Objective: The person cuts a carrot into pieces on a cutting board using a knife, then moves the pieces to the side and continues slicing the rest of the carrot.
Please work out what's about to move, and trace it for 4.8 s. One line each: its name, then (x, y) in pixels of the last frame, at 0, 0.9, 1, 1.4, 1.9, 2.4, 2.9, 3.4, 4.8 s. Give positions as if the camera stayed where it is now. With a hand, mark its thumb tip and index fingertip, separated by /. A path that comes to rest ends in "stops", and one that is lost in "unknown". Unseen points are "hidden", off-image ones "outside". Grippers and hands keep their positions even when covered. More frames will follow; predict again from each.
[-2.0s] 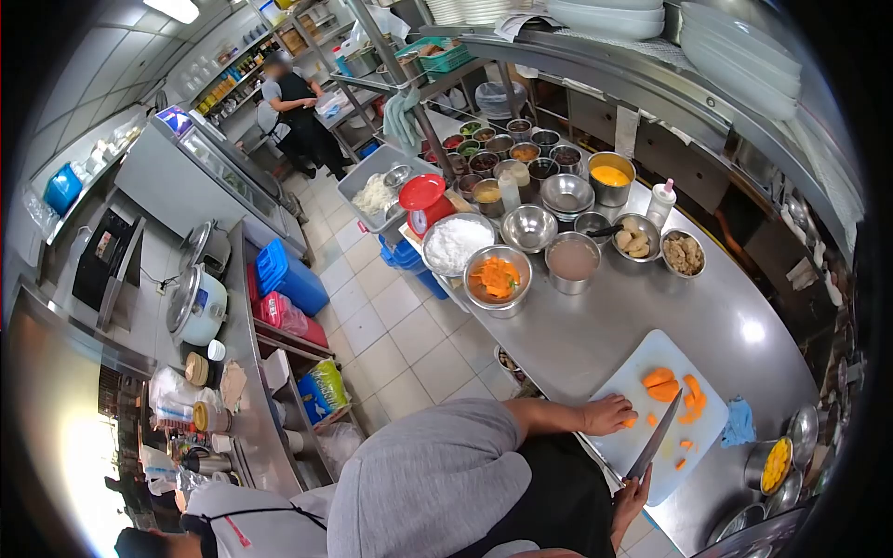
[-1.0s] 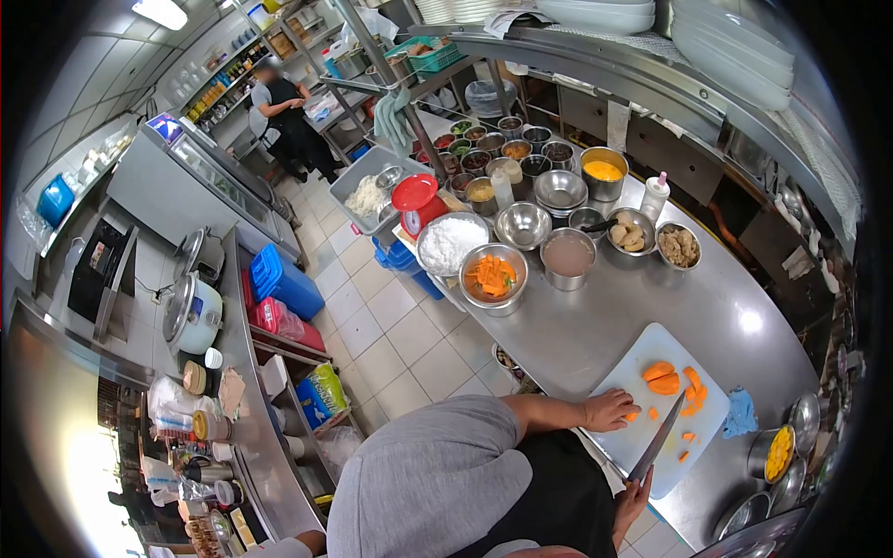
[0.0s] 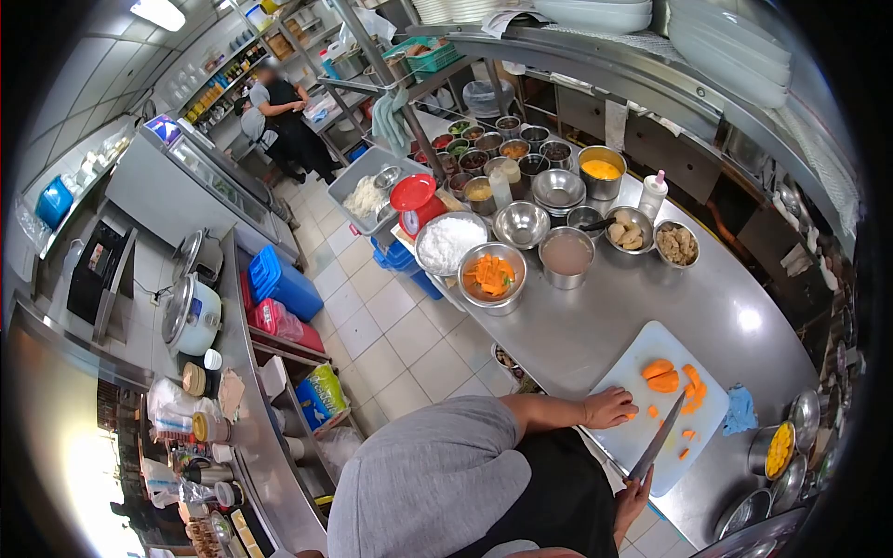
large kitchen knife: (656, 444) (652, 445) (653, 443) (661, 449) (691, 445) (675, 448) (697, 438) stops
right hand: (638, 478)/(653, 465) (632, 479)/(647, 466) (629, 479)/(644, 466) (636, 479)/(654, 471) (668, 460)/(664, 464) stops

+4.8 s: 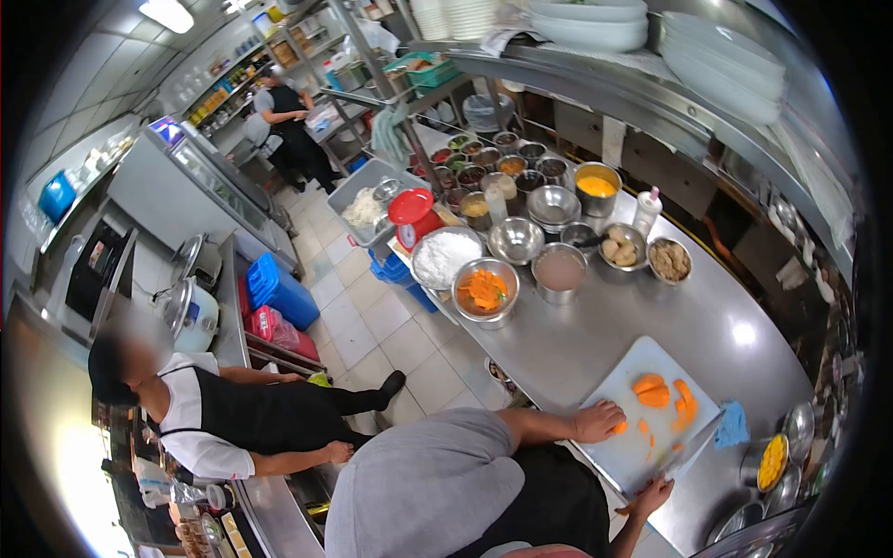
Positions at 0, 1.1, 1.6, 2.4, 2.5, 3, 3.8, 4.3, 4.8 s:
large kitchen knife: (687, 451) (679, 450) (667, 461) (624, 466) stops
right hand: (663, 471)/(660, 476) (660, 472)/(661, 475) (641, 488)/(641, 487) (599, 512)/(614, 499) (601, 511)/(616, 496) (598, 510)/(622, 487) (599, 507)/(621, 480) (603, 510)/(620, 483) (610, 512)/(626, 482)

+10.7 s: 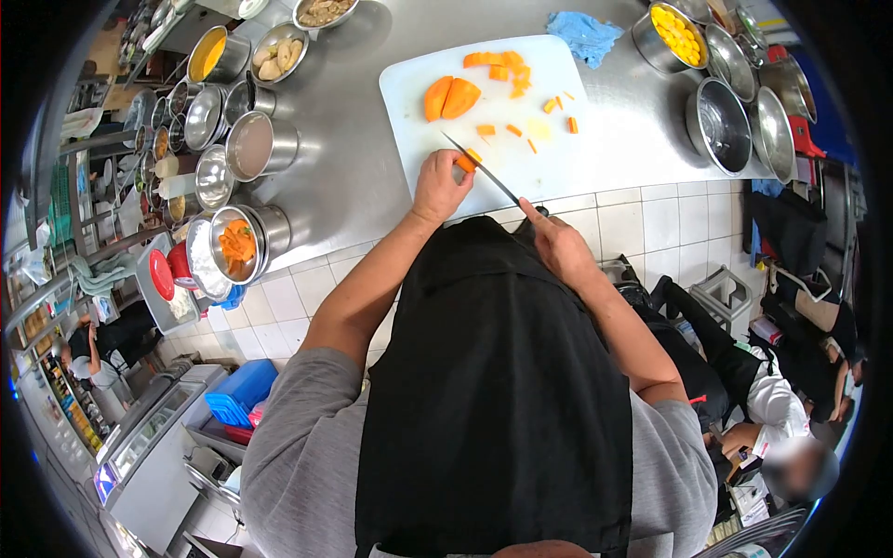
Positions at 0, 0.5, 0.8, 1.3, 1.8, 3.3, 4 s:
large kitchen knife: (494, 179) (495, 178) (518, 166) (537, 183) (519, 191) (513, 200) (514, 197)
left hand: (470, 174)/(456, 156) (472, 172)/(458, 155) (470, 175)/(458, 159) (459, 181)/(483, 160) (469, 177)/(467, 157) stops
right hand: (541, 238)/(524, 196) (539, 236)/(526, 195) (557, 231)/(548, 188) (569, 243)/(566, 205) (551, 242)/(546, 207) (546, 238)/(534, 208) (545, 235)/(533, 204)

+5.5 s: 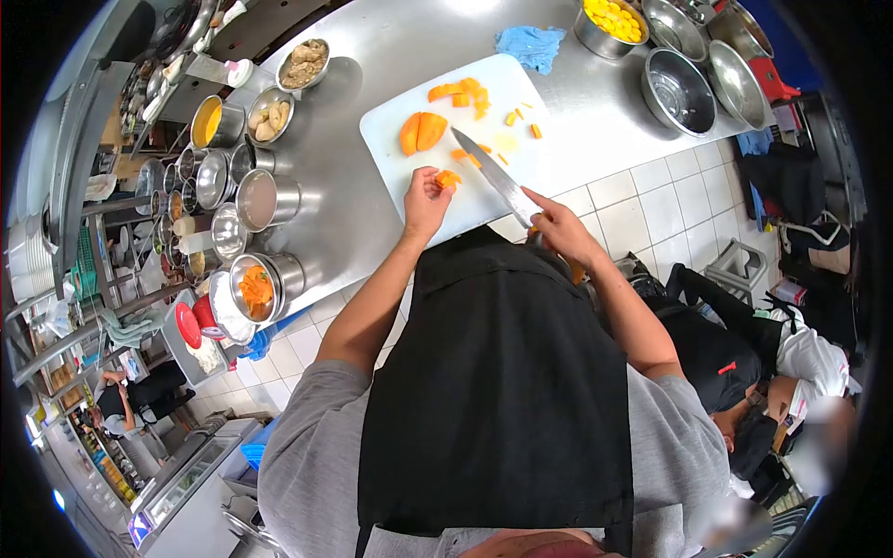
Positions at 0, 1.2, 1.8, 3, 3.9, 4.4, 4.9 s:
large kitchen knife: (508, 190) (513, 192) (539, 183) (522, 197) (518, 199) stops
short carrot chunk: (448, 180) (475, 204) (476, 194) (462, 196) (459, 189) (451, 192) (460, 200)
left hand: (448, 189)/(438, 175) (458, 204)/(463, 179) (489, 209)/(486, 179) (465, 214)/(466, 182) (463, 207)/(457, 183) (456, 203)/(445, 183) (461, 208)/(455, 186)
right hand: (534, 220)/(523, 191) (545, 237)/(536, 201) (558, 233)/(559, 200) (553, 247)/(548, 211) (550, 249)/(543, 212) stops

